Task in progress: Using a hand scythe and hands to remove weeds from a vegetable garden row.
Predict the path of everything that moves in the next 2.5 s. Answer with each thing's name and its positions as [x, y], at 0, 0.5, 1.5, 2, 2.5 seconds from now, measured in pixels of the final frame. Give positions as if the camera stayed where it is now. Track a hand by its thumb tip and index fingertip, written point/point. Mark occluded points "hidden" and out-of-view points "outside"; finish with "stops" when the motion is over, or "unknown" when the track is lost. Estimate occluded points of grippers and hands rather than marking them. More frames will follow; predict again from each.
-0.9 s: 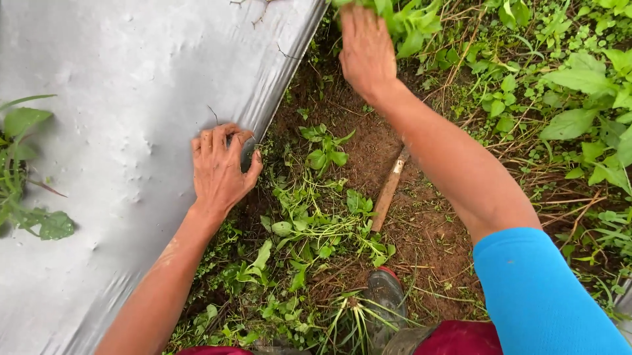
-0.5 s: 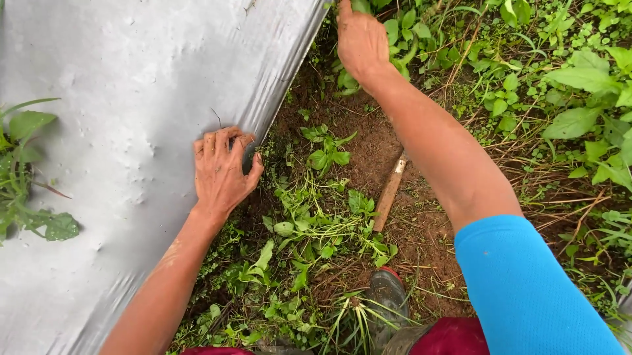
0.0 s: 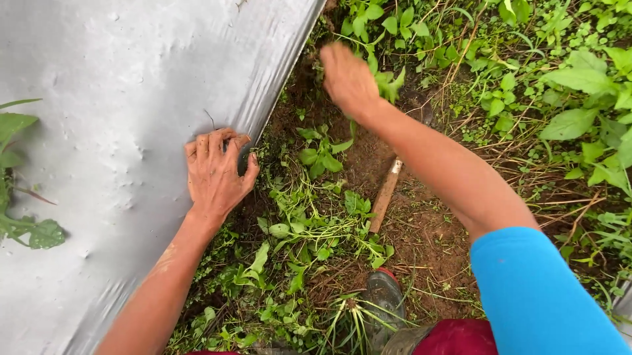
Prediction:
bunch of leafy green weeds: [373, 84] [357, 70] [360, 85] [327, 131] [347, 101]
right hand: [348, 66]/[331, 61] [351, 45]/[352, 43] [362, 56]/[362, 49] [328, 114]/[320, 100] [344, 60]/[356, 25]

